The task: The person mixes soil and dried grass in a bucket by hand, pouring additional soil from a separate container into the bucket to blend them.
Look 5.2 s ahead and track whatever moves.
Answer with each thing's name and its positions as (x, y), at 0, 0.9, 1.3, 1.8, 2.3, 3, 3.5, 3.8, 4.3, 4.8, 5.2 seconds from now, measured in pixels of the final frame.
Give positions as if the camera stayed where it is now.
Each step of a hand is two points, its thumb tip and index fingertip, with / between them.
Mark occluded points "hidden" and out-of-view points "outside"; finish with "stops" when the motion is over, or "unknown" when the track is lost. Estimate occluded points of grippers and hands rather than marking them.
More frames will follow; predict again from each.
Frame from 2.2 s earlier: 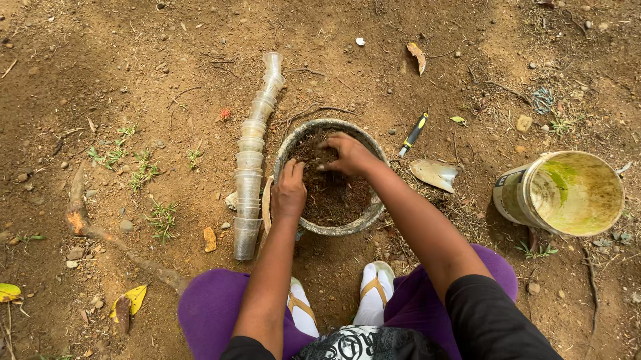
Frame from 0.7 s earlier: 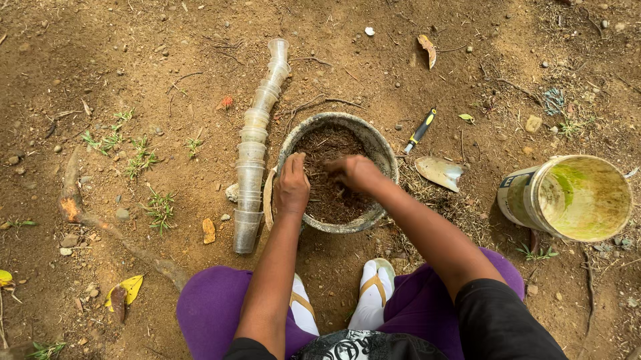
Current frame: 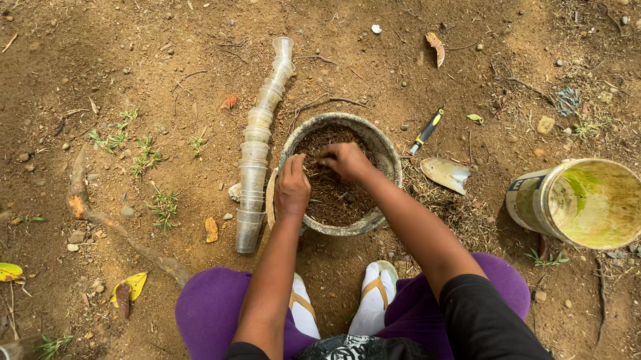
right hand: (322, 162)/(321, 152) (333, 173)/(331, 162) (399, 78)/(413, 65) (345, 160)/(365, 154) (345, 146)/(352, 141) (358, 156)/(369, 163) (339, 159)/(340, 145) (331, 137)/(339, 139) (320, 183)/(314, 169) (334, 130)/(345, 132) (328, 141)/(329, 127)

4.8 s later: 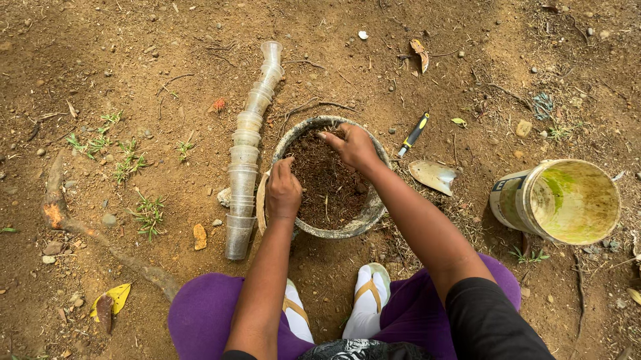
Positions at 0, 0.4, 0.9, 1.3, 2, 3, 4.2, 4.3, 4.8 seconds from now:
right hand: (319, 134)/(330, 137) (313, 145)/(314, 131) (318, 159)/(323, 159) (339, 194)/(353, 166) (341, 130)/(343, 145) (328, 177)/(337, 174) (319, 151)/(342, 130) (323, 142)/(347, 138) (325, 154)/(325, 137)

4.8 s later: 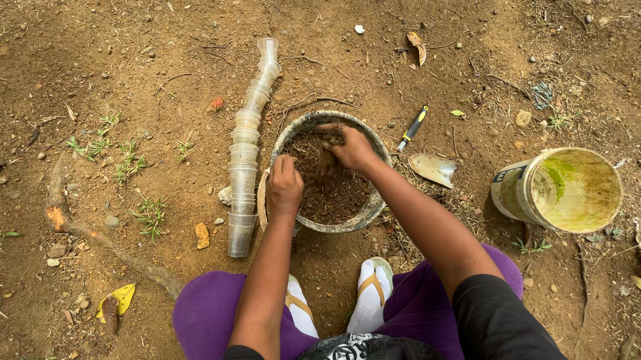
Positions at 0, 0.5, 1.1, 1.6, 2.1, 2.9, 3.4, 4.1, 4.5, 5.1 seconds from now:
left hand: (291, 166)/(293, 159) (291, 166)/(294, 159) (291, 165)/(293, 157) (295, 163)/(296, 154) (307, 172)/(304, 153) (243, 230)/(243, 236) (266, 248)/(280, 265) (286, 141)/(275, 133) (300, 122)/(301, 111) (281, 158)/(264, 153)
right hand: (324, 147)/(323, 129) (345, 188)/(327, 153) (319, 149)/(340, 130) (350, 152)/(366, 155) (327, 169)/(333, 150) (347, 155)/(366, 147) (335, 158)/(359, 154) (324, 150)/(334, 133) (380, 153)/(389, 140) (325, 129)/(331, 117)

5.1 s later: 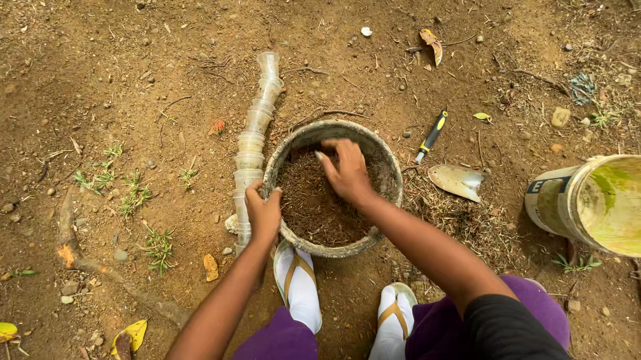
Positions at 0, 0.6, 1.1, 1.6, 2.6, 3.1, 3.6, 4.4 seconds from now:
left hand: (277, 188)/(260, 183) (275, 170)/(266, 160) (275, 169)/(267, 159) (276, 169)/(268, 158) stops
right hand: (321, 157)/(326, 143) (295, 179)/(303, 160) (325, 244)/(306, 214) (329, 191)/(310, 177) (331, 152)/(337, 155) (330, 160)/(325, 152) (328, 171)/(336, 137) (346, 172)/(349, 171)

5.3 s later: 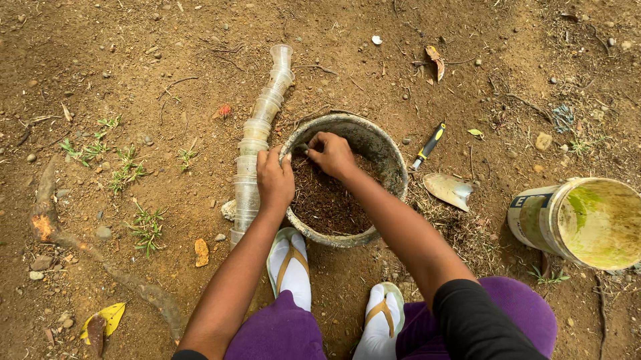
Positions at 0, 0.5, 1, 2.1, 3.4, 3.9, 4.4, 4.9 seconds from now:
right hand: (308, 156)/(314, 151) (323, 155)/(330, 140) (343, 160)/(344, 153) (334, 162)/(328, 151) (354, 156)/(352, 152) (334, 158)/(339, 156) (309, 210)/(296, 187) (324, 160)/(334, 140)

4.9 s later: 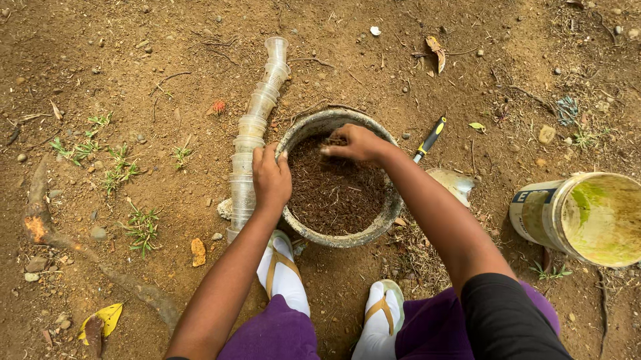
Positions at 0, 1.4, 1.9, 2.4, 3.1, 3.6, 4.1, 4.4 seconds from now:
right hand: (323, 154)/(334, 133) (343, 188)/(316, 189) (333, 188)/(323, 156) (337, 168)/(333, 125) (335, 186)/(322, 187) (299, 194)/(293, 172) (342, 147)/(336, 142) (334, 156)/(337, 139)

